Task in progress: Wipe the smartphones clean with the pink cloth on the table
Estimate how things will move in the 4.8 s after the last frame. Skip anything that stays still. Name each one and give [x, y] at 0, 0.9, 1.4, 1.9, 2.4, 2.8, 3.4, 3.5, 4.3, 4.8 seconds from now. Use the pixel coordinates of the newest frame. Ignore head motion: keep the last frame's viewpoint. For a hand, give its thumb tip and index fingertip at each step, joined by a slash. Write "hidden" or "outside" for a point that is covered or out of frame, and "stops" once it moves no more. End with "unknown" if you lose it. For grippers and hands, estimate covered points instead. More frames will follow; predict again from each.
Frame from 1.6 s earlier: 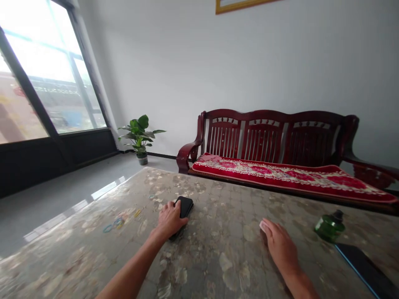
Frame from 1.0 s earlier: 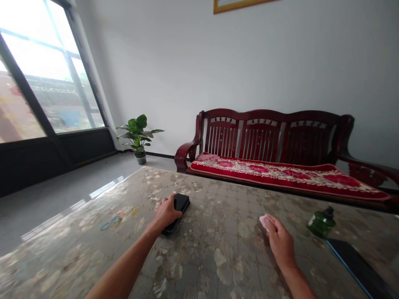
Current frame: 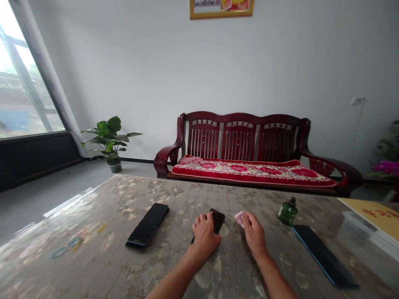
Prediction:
black smartphone: [211, 228] [212, 235] stops
small pink cloth: [239, 218] [231, 220] [219, 217] [216, 217] [215, 221] [210, 222] [209, 223] [211, 219] [219, 215] [219, 215]
left hand: [213, 238]/[211, 216] [203, 259]/[211, 239] [206, 259]/[213, 243] [207, 262]/[213, 246] [207, 260]/[212, 247] [208, 260]/[211, 251] [209, 257]/[212, 248] stops
right hand: [242, 215]/[240, 215] [231, 220]/[229, 221] [221, 216]/[218, 219] [220, 219]/[214, 222] [218, 222]/[213, 226] [213, 224]/[208, 227] [212, 224]/[206, 227] [215, 221]/[209, 223] [222, 217]/[216, 219] [221, 217]/[216, 221]

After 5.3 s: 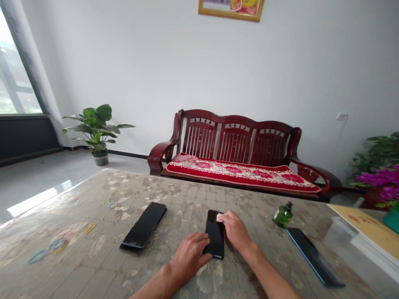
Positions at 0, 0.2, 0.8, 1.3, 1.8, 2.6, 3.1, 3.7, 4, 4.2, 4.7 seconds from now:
black smartphone: [214, 234] [214, 233] [214, 233] [214, 234] [213, 233] [211, 231] [209, 226] stops
small pink cloth: [220, 218] [218, 233] [216, 234] [213, 220] [213, 235] [217, 230] [227, 224] [224, 219] [210, 219] [220, 216] [219, 220]
left hand: [209, 254]/[213, 246] [209, 254]/[212, 246] [207, 253]/[211, 247] [207, 255]/[211, 249] [202, 228]/[211, 226] [197, 228]/[210, 215] [195, 240]/[197, 219] stops
right hand: [223, 220]/[217, 224] [221, 234]/[215, 238] [220, 234]/[212, 237] [217, 221]/[211, 226] [216, 238]/[210, 239] [219, 234]/[214, 236] [231, 230]/[222, 228] [228, 223]/[220, 221] [216, 222]/[208, 221] [223, 219]/[216, 218] [223, 224]/[215, 222]

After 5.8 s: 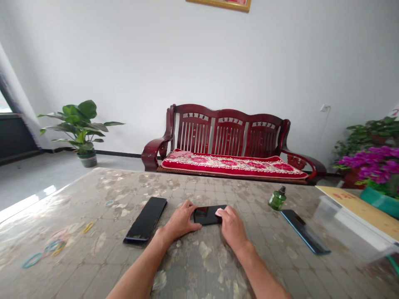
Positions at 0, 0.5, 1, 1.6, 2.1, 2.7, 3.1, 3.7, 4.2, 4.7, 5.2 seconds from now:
black smartphone: [209, 215] [210, 215] [211, 216] [211, 213] [212, 211] [213, 213] [211, 211] [211, 210] [212, 209] stops
small pink cloth: [219, 213] [220, 211] [224, 207] [225, 202] [225, 201] [203, 204] [223, 201] [225, 199] [229, 198] [234, 201] [234, 201]
left hand: [198, 226]/[199, 212] [199, 226]/[199, 212] [202, 224]/[205, 213] [200, 212]/[198, 215] [200, 212]/[199, 214] [200, 212]/[199, 214] [199, 211]/[199, 212] [199, 210]/[198, 211] [198, 210]/[198, 212] [203, 211]/[206, 208] [223, 208]/[221, 207]
right hand: [223, 214]/[216, 215] [223, 212]/[217, 212] [227, 207]/[221, 205] [229, 203]/[223, 200] [230, 204]/[224, 200] [205, 209]/[200, 206] [226, 205]/[219, 202] [228, 203]/[221, 200] [233, 203]/[226, 198] [237, 204]/[231, 199] [236, 202]/[232, 199]

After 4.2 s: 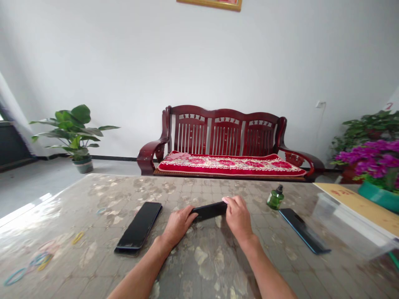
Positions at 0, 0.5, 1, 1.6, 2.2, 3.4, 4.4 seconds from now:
black smartphone: [208, 211] [210, 211] [211, 210] [210, 206] [201, 209] [203, 210] [195, 217]
small pink cloth: [225, 199] [230, 202] [231, 202] [221, 197] [211, 197] [214, 202] [206, 207]
left hand: [194, 213]/[194, 215] [199, 214]/[202, 211] [219, 210]/[218, 209] [208, 207]/[209, 204] [201, 210]/[202, 207] [200, 208]/[202, 202] [191, 220]/[191, 219]
right hand: [229, 204]/[222, 200] [234, 206]/[228, 200] [233, 204]/[229, 200] [228, 203]/[219, 195] [218, 205]/[208, 197] [216, 204]/[209, 199] [212, 213]/[203, 209]

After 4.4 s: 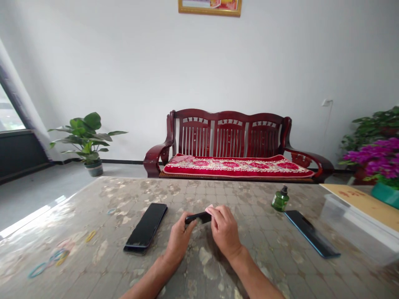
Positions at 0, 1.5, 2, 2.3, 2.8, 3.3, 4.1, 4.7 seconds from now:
black smartphone: [199, 218] [205, 219] [204, 219] [204, 218] [205, 218] [205, 219] [208, 218] [208, 214]
small pink cloth: [209, 208] [215, 212] [208, 213] [197, 216] [196, 216] [212, 211] [222, 205] [227, 203]
left hand: [195, 221]/[195, 220] [196, 222]/[198, 222] [196, 222]/[198, 222] [196, 222]/[198, 222] [197, 221]/[198, 222] [197, 221]/[197, 221] [199, 222]/[200, 219] [213, 214]/[211, 216]
right hand: [215, 214]/[207, 210] [216, 211]/[213, 211] [211, 214]/[205, 213] [202, 217]/[196, 214] [201, 217]/[196, 213] [215, 212]/[209, 208] [226, 207]/[221, 203] [231, 205]/[227, 201]

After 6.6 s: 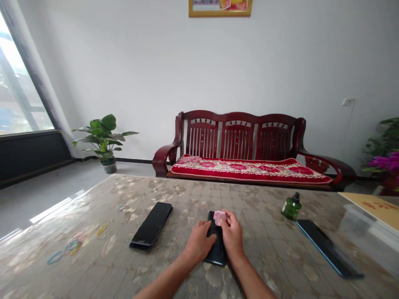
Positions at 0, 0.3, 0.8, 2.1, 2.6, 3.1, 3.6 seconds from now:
left hand: [211, 237]/[214, 227] [212, 256]/[213, 234] [213, 269]/[215, 238] stops
right hand: [222, 216]/[221, 212] [227, 214]/[225, 211] [222, 220]/[216, 221] stops

